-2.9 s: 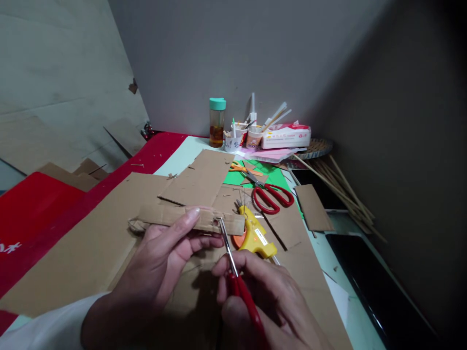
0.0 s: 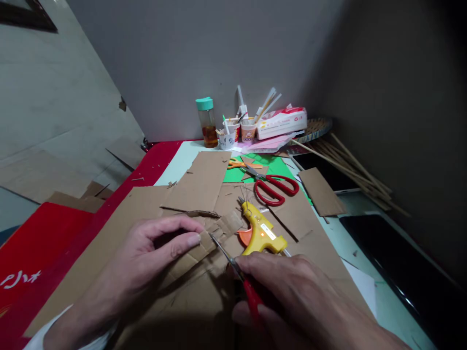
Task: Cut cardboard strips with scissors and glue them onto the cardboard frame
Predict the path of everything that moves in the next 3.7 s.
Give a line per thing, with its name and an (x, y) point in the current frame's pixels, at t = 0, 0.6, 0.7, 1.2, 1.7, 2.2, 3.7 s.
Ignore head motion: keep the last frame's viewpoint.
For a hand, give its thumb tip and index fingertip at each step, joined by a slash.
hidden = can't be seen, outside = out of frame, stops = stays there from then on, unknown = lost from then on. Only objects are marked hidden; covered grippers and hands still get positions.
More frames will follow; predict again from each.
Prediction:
small red-handled scissors: (244, 279) (247, 284) (247, 285) (247, 285) (249, 285) (246, 283) (261, 253)
creased cardboard strip with a slot: (202, 248) (205, 259) (204, 260) (206, 260) (207, 262) (207, 258) (222, 266)
left hand: (207, 229)/(206, 239) (215, 237)/(209, 237) (215, 238)/(209, 236) (211, 240)/(210, 240) (208, 241)/(210, 244) (206, 238)/(206, 241) (226, 257)/(235, 256)
right hand: (242, 306)/(236, 307) (255, 318)/(246, 334) (253, 311)/(241, 325) (260, 300)/(248, 312) (259, 296)/(245, 309) (255, 307)/(252, 327) (227, 270)/(248, 231)

